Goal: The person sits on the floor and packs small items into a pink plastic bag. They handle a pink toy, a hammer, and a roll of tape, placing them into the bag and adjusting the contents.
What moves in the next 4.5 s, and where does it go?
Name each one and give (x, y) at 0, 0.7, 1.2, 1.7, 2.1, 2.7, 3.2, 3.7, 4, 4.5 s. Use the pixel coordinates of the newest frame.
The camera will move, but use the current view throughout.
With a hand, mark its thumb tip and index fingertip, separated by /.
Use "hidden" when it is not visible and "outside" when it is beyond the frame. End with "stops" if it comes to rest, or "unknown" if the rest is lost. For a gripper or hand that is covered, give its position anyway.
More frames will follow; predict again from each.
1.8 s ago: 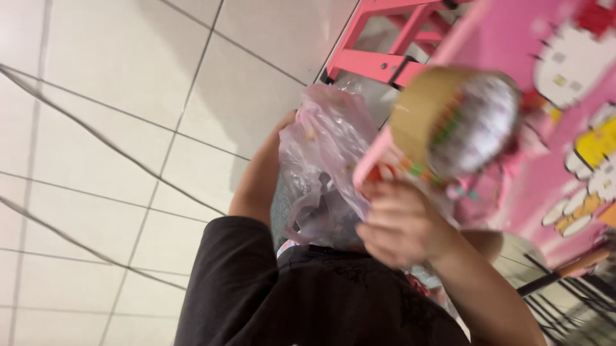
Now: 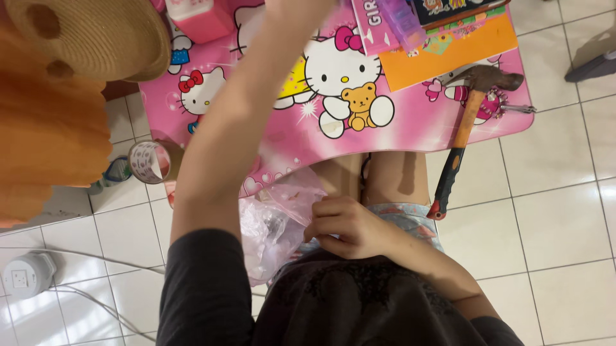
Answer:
pink plastic bag: (276, 221) (280, 214) (292, 225) (372, 220) (355, 193) (334, 185) (324, 191) stops
yellow rubber band: hidden hidden (291, 183) (338, 236) hidden hidden hidden hidden hidden hidden
left hand: (340, 3)/(326, 11) (337, 38)/(323, 38) (309, 187)/(309, 185) (336, 209)/(360, 180) (336, 231)/(342, 189) (297, 205)/(296, 177) (271, 190)/(271, 187) (235, 142)/(232, 135) (248, 143)/(245, 137) (275, 160)/(278, 153)
right hand: (320, 237)/(311, 240) (324, 230)/(317, 228) (343, 184)/(339, 172) (426, 243)/(435, 187) (371, 199)/(375, 163) (355, 170)/(361, 152) (330, 171)/(329, 156) (260, 142)/(261, 137) (272, 145)/(268, 141) (326, 168)/(320, 168)

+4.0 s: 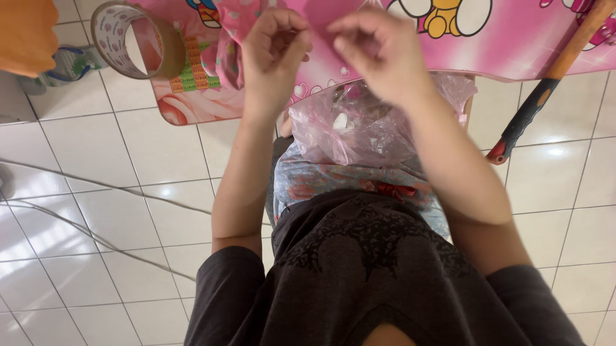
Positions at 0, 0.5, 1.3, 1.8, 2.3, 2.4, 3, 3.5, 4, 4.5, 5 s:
left hand: (307, 33)/(305, 23) (353, 65)/(360, 54) (417, 115)/(424, 110) (401, 117)/(410, 113) (414, 23)/(436, 6) (407, 25)/(429, 10) (403, 29)/(417, 13) (407, 21)/(422, 7) (416, 16)/(422, 12) (414, 22)/(427, 16) (419, 61)/(433, 15)
right hand: (343, 42)/(339, 34) (418, 88)/(413, 87) (435, 122)/(422, 109) (444, 108)/(453, 108) (447, 29)/(458, 9) (446, 32)/(454, 9) (444, 37)/(455, 9) (442, 35)/(454, 9) (444, 36)/(456, 9) (450, 45)/(460, 15) (448, 42)/(459, 13)

